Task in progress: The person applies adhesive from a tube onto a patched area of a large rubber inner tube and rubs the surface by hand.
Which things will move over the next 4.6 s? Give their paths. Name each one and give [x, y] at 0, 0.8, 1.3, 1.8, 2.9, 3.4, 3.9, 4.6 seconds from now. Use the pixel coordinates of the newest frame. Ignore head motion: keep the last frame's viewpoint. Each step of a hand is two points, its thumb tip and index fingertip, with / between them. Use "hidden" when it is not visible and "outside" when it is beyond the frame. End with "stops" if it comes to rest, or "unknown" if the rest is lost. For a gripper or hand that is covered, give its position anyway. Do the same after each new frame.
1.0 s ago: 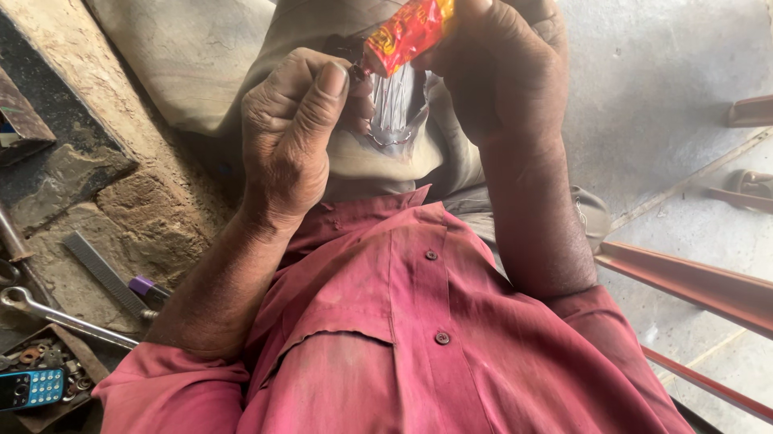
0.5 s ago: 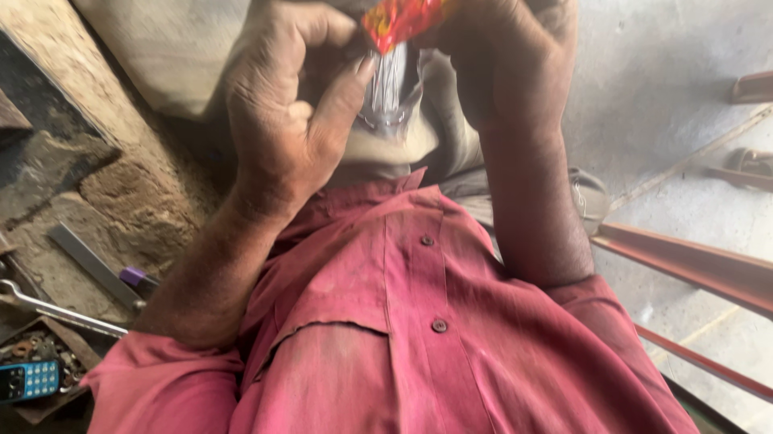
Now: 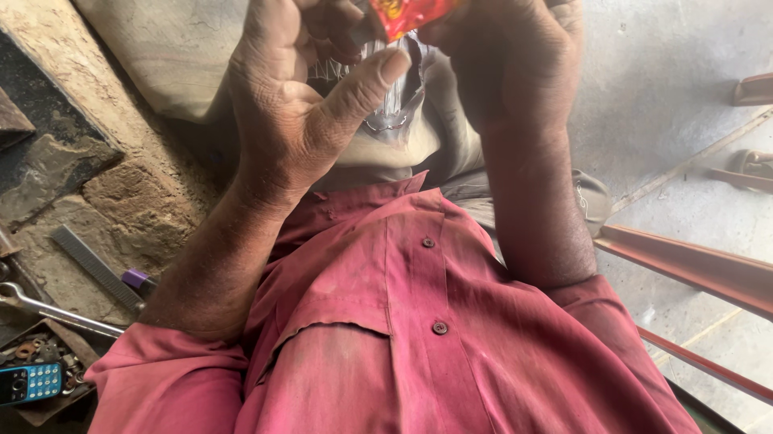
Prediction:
red and yellow adhesive tube: [412, 12] outside hidden hidden hidden outside outside outside
left hand: [388, 48]/[357, 16] outside/[215, 0] [208, 3]/[215, 18] [207, 7]/[224, 32] outside/[197, 10] outside/[200, 2] [199, 10]/[202, 14] [181, 6]/[182, 9]
right hand: outside [375, 109]/[382, 14] [328, 106]/[323, 20] [316, 162]/[288, 83] [389, 184]/[382, 109] [388, 156]/[400, 81] [393, 136]/[404, 62] [420, 129]/[424, 70]

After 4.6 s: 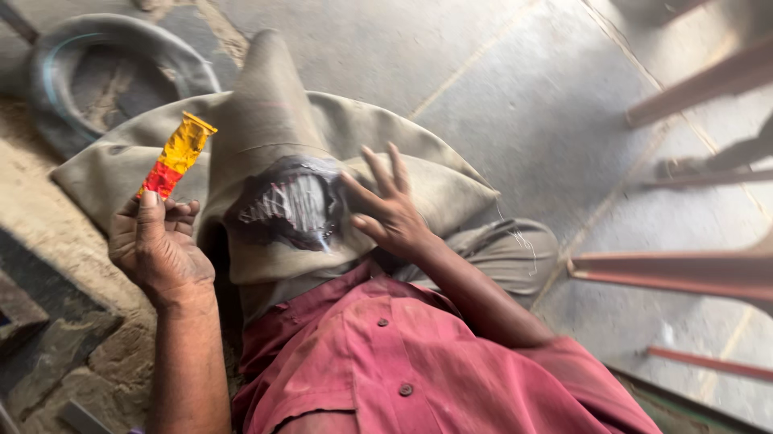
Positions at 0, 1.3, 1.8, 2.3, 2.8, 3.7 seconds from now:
red and yellow adhesive tube: [178, 156] [356, 186] [19, 212] outside [86, 393] [123, 376]
left hand: [146, 191]/[149, 191] [317, 216]/[304, 199] outside outside [35, 428]/[39, 432] outside
right hand: [352, 219]/[344, 175] [381, 188]/[368, 147] [510, 158]/[510, 152] [508, 171]/[504, 172] [503, 151]/[508, 159] [492, 138]/[490, 142]

